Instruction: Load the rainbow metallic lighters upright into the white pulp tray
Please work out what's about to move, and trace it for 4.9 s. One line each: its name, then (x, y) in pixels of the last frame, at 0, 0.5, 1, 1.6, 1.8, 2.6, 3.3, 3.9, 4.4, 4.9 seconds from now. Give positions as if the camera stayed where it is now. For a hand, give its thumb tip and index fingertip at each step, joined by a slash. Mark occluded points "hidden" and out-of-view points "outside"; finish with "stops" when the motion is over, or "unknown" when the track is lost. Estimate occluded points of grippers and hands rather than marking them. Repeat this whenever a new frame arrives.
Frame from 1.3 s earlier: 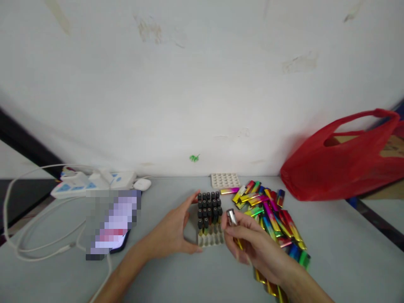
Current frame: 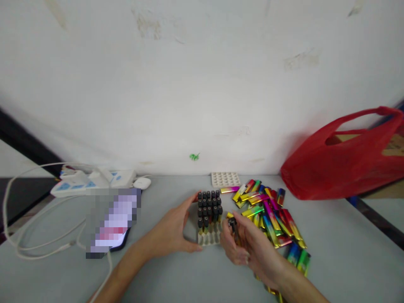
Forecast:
silver-gold metallic lighter: (235, 231) (232, 230) (232, 231) (230, 229) (231, 229) (230, 230) (223, 226) (217, 232) (211, 223) (211, 223)
red-gold metallic lighter: (231, 215) (231, 215) (231, 215) (231, 215) (231, 215) (231, 215) (231, 215) (231, 215) (231, 215) (233, 223)
right hand: (231, 211)/(232, 246) (227, 215)/(237, 244) (228, 215)/(235, 245) (225, 216)/(235, 245) (226, 215)/(235, 244) (226, 216)/(235, 244) (221, 233)/(216, 225) (212, 242)/(209, 229) (229, 215)/(226, 215) (229, 222)/(235, 224)

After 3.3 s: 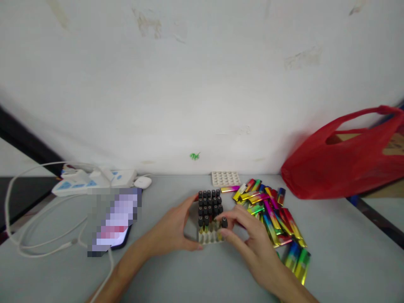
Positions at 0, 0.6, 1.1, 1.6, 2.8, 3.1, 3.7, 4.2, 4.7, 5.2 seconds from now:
silver-gold metallic lighter: (223, 225) (217, 231) (211, 221) stops
red-gold metallic lighter: (233, 215) (233, 215) (233, 215) (234, 222) (242, 212) (243, 217) (244, 219) (241, 218) (235, 228) (234, 229)
right hand: (221, 231)/(217, 224) (212, 241)/(209, 227) (229, 213)/(226, 214) (229, 221)/(235, 223) (242, 200)/(232, 209) (237, 201)/(228, 211) (236, 202)/(230, 218) (238, 201)/(233, 228) (228, 213)/(237, 241) (227, 217)/(235, 243)

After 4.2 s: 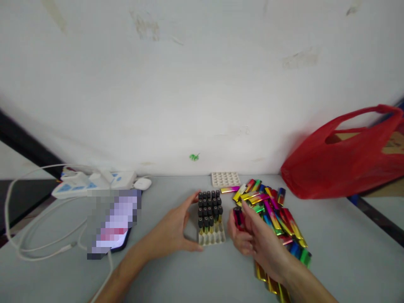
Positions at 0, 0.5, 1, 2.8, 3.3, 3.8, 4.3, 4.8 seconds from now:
red-gold metallic lighter: (239, 220) (233, 229) (232, 230) (231, 230) (230, 231) (233, 221) (224, 224) (222, 225)
right hand: (237, 202)/(232, 229) (227, 214)/(237, 242) (226, 218)/(235, 244) (226, 221)/(233, 242) (223, 214)/(229, 241) (233, 208)/(225, 221) (218, 230)/(217, 223) (218, 233)/(215, 223)

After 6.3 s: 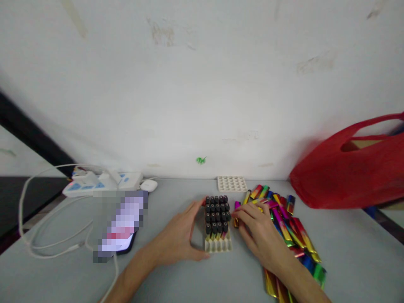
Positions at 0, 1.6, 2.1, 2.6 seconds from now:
magenta-gold metallic lighter: (237, 213) (270, 221) (277, 208) (284, 195)
right hand: (241, 221)/(231, 220) (280, 212)/(263, 218) unknown

